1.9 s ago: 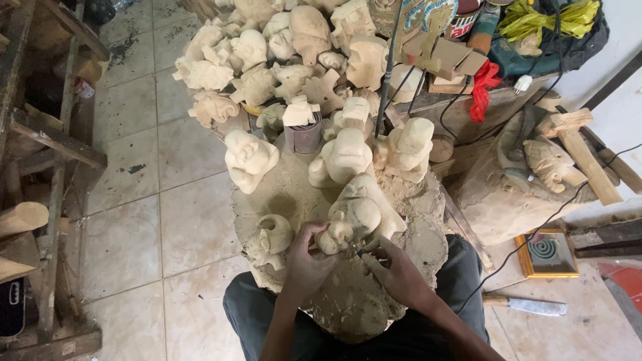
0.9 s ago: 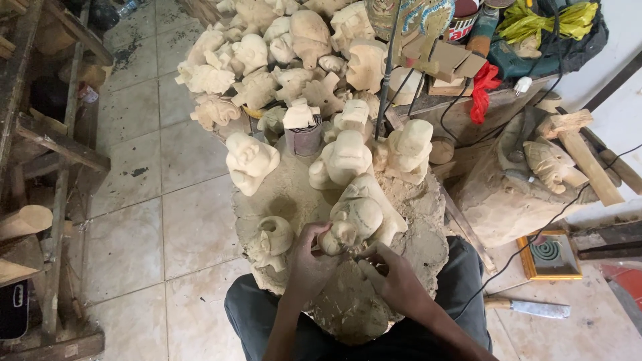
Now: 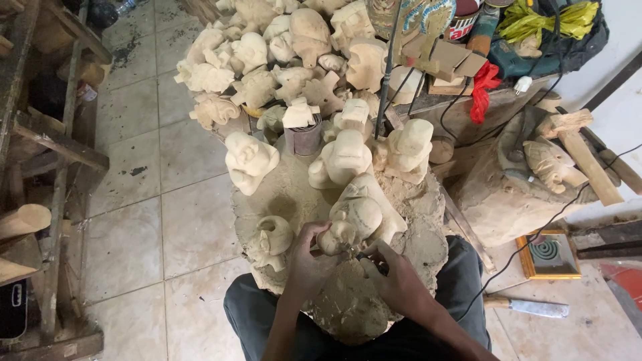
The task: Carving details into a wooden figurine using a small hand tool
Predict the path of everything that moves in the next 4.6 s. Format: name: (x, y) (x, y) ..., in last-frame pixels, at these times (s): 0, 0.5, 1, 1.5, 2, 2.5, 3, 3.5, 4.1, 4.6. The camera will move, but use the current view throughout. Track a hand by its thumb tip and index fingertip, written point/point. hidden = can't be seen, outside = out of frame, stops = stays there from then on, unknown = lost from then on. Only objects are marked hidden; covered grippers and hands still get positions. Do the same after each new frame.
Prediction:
small dark-handled carving tool: (374, 261) (375, 257) (376, 261) (375, 254) (378, 246) (369, 249) (369, 248) (369, 246) (371, 245) (374, 249)
left hand: (353, 254)/(332, 229) (345, 254)/(331, 230) (351, 253)/(332, 229) (350, 255)/(331, 231) (346, 256)/(329, 232) (338, 255)/(330, 230) (344, 257)/(330, 231) stops
right hand: (361, 262)/(363, 260) (367, 257)/(369, 260) (366, 261)/(369, 262) (363, 254)/(366, 254) (365, 247)/(369, 244) (358, 250)/(359, 246) (358, 250)/(360, 247) (359, 249)/(360, 242) (358, 249)/(361, 245) (363, 252)/(368, 249)

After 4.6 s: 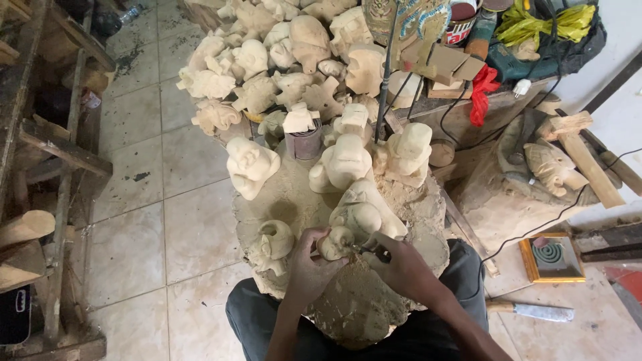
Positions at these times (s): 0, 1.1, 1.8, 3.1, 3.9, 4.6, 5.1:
small dark-handled carving tool: (374, 253) (373, 250) (376, 245) (370, 251) (373, 255) (368, 251) (399, 241)
right hand: (364, 256)/(369, 253) (361, 254)/(367, 251) (362, 248)/(363, 246) (359, 255)/(359, 252) (361, 257)/(360, 254) (357, 255)/(361, 256) (387, 241)/(390, 241)

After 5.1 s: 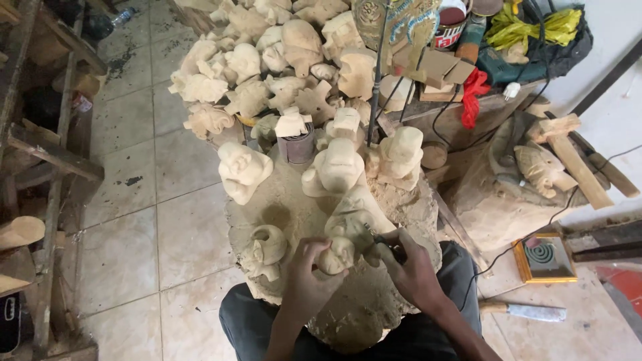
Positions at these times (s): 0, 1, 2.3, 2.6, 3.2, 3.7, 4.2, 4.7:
pale wooden seated figurine: (353, 229) (340, 233) (344, 230) stops
small dark-handled carving tool: (389, 246) (371, 249) (377, 244) (374, 251) (376, 242) stops
left hand: (349, 272)/(331, 247) (338, 271)/(323, 235) (341, 264)/(332, 229) stops
right hand: (377, 246)/(380, 245) (361, 253)/(365, 222) (368, 246)/(367, 218) (361, 253)/(366, 214) (367, 243)/(371, 212) (368, 241)/(373, 209) (369, 243)/(372, 210) (369, 243)/(369, 212)

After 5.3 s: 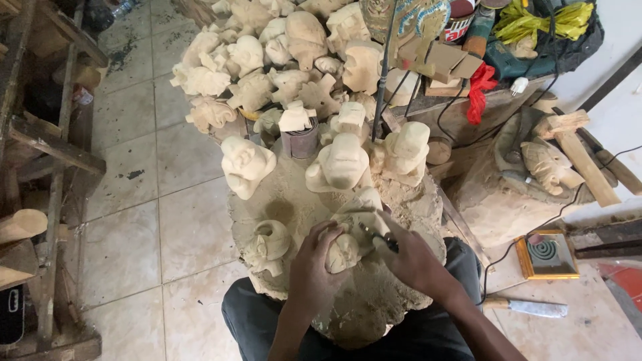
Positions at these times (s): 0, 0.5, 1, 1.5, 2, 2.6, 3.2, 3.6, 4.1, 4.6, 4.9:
small dark-handled carving tool: (384, 240) (388, 236) (388, 238) (403, 238) (387, 241) (383, 239) (381, 242) (381, 242) (378, 249) stops
left hand: (346, 271)/(343, 230) (349, 266)/(344, 229) (349, 267)/(345, 229) (342, 257)/(341, 223) (332, 237)/(343, 209) (327, 238)/(340, 206) (324, 237)/(339, 211) (323, 238)/(339, 210) (326, 239)/(340, 212) (327, 238)/(342, 210) (331, 237)/(341, 211)
right hand: (374, 241)/(375, 206) (383, 240)/(380, 203) (381, 241)/(379, 202) (390, 244)/(389, 239) (375, 238)/(371, 214) (375, 245)/(374, 217) (371, 246)/(369, 213) (372, 244)/(368, 213) (369, 254)/(368, 214) (368, 259)/(365, 212) (369, 253)/(370, 211)

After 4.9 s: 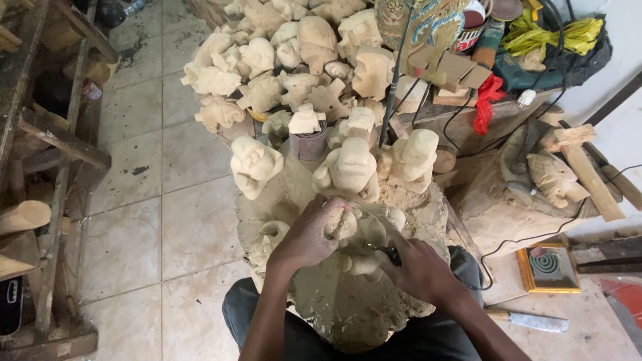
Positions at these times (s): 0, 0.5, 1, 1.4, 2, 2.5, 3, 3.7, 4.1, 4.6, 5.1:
pale wooden seated figurine: (362, 234) (362, 234) (362, 234) (362, 233) (362, 234) (361, 234) (362, 241) (363, 245) stops
small dark-handled carving tool: (386, 253) (388, 253) (388, 253) (386, 258) (393, 248) (386, 260) (399, 245) stops
left hand: (338, 239)/(349, 214) (337, 241)/(348, 214) (335, 237)/(348, 214) (338, 239)/(348, 213) (341, 241)/(349, 214) (334, 238)/(348, 213) (332, 250)/(347, 225) (331, 257)/(350, 229) stops
right hand: (375, 256)/(377, 215) (377, 258)/(378, 215) (378, 258)/(380, 215) (376, 265)/(377, 218) (382, 252)/(383, 215) (374, 266)/(380, 219) (389, 248)/(396, 239) (388, 248)/(396, 248) (391, 247)/(397, 243) stops

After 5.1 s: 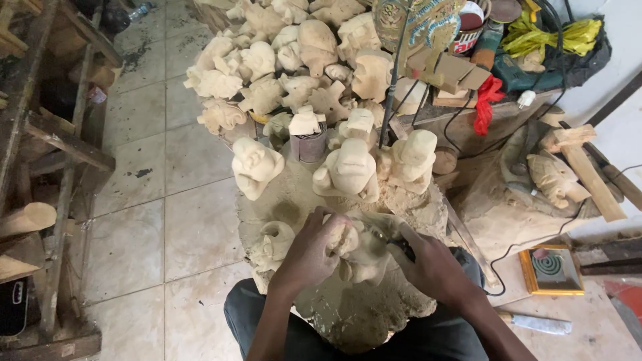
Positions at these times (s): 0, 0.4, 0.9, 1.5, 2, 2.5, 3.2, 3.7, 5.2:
pale wooden seated figurine: (362, 245) (362, 242) (363, 242) (362, 242) (360, 243) (364, 238) (365, 228) stops
small dark-handled carving tool: (399, 244) (396, 248) (390, 263) (394, 261) (400, 243) (420, 231) (400, 235) stops
left hand: (333, 256)/(350, 226) (331, 255)/(349, 226) (333, 255)/(349, 227) (331, 254)/(348, 225) (330, 255)/(348, 227) (337, 254)/(356, 222) (361, 250)/(356, 230) (358, 253)/(355, 234) (366, 259)/(355, 218)
right hand: (390, 250)/(396, 240) (384, 254)/(387, 239) (379, 269)/(381, 262) (383, 269)/(379, 259) (387, 248)/(390, 244) (409, 238)/(411, 235) (391, 237)/(394, 238) stops

